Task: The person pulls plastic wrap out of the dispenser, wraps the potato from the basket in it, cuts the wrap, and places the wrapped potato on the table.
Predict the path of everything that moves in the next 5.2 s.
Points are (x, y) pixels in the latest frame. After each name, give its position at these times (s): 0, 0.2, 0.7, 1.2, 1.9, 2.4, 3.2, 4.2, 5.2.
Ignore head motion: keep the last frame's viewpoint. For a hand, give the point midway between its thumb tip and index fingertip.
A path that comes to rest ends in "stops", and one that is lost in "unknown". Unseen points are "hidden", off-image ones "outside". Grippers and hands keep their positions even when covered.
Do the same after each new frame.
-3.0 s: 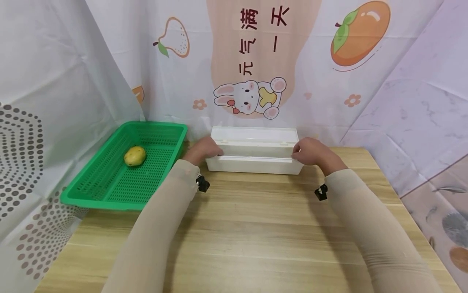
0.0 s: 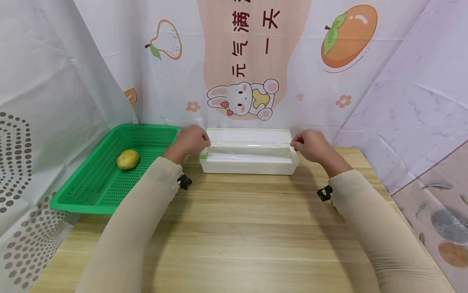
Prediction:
clear plastic wrap sheet: (250, 151) (250, 151) (250, 150) (250, 149) (250, 149) (249, 148) (250, 146) (250, 144) (251, 141)
left hand: (206, 144) (205, 144) (204, 143) (204, 142) (204, 143) (203, 143) (203, 139) (202, 134) (202, 128)
right hand: (292, 145) (292, 144) (293, 143) (294, 141) (295, 140) (296, 140) (298, 138) (301, 132) (304, 126)

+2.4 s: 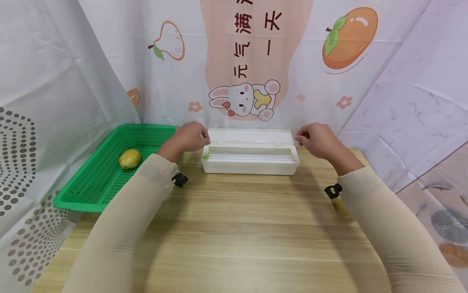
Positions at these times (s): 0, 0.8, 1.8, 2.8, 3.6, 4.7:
clear plastic wrap sheet: (251, 148) (251, 146) (252, 144) (253, 141) (254, 138) (254, 135)
left hand: (205, 143) (205, 139) (204, 134) (204, 128) (203, 124) (203, 118)
right hand: (297, 140) (299, 138) (302, 132) (305, 127) (307, 122) (310, 116)

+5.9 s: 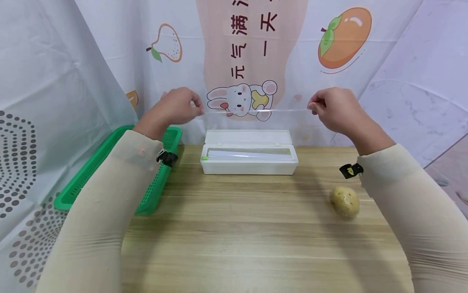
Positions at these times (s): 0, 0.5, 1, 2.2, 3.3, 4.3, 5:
clear plastic wrap sheet: (252, 130) (252, 127) (253, 125) (253, 121) (254, 117) (250, 127) (237, 133)
left hand: (200, 112) (199, 107) (199, 104) (196, 96) (195, 87) (197, 91) (191, 96)
right hand: (309, 108) (311, 104) (313, 101) (316, 90) (321, 82) (301, 110) (271, 144)

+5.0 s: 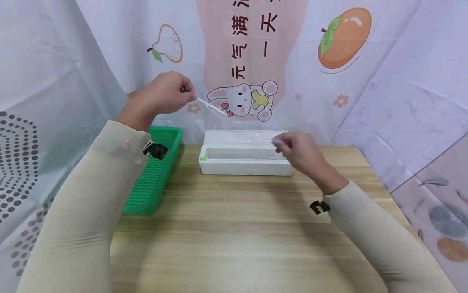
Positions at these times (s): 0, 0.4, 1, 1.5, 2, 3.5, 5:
clear plastic wrap sheet: (238, 133) (247, 128) (243, 131) (249, 128) (249, 122) (252, 112) (252, 117)
left hand: (192, 96) (193, 97) (193, 96) (194, 96) (191, 94) (186, 79) (182, 86)
right hand: (272, 144) (298, 123) (288, 136) (304, 116) (311, 102) (322, 80) unknown

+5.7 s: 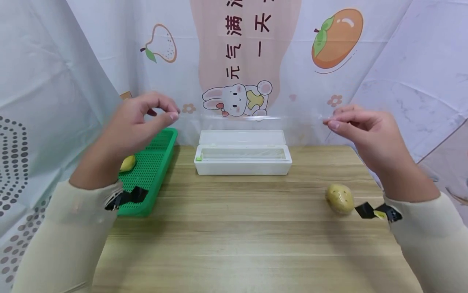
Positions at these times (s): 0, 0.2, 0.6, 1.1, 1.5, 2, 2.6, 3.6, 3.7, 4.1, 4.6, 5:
clear plastic wrap sheet: (249, 133) (249, 147) (247, 188) (246, 207) (246, 204) (245, 207) stops
left hand: (172, 115) (169, 140) (171, 211) (189, 245) (192, 246) (191, 248) (188, 252) (189, 244) (189, 242) (165, 178) (138, 138) (125, 134)
right hand: (333, 125) (336, 147) (333, 216) (309, 245) (300, 246) (297, 251) (302, 253) (301, 246) (301, 246) (300, 246) (301, 243) (301, 241)

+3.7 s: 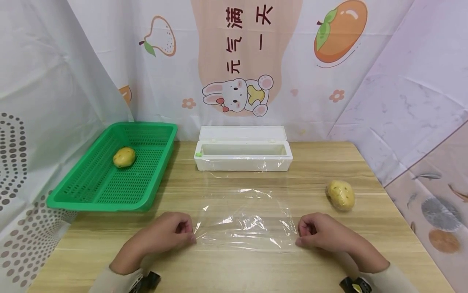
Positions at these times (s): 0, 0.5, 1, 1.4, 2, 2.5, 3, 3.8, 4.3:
yellow potato: (124, 157) (124, 157) (124, 157) (124, 157) (126, 158) (129, 157) (132, 156) (133, 145) (132, 133)
left hand: (189, 238) (164, 174) (137, 133) (124, 130) (119, 145) (122, 157) (127, 158) (128, 145) (124, 133)
right hand: (301, 242) (301, 242) (301, 239) (302, 238) (296, 234) (296, 238) (294, 232) (287, 239) (292, 239)

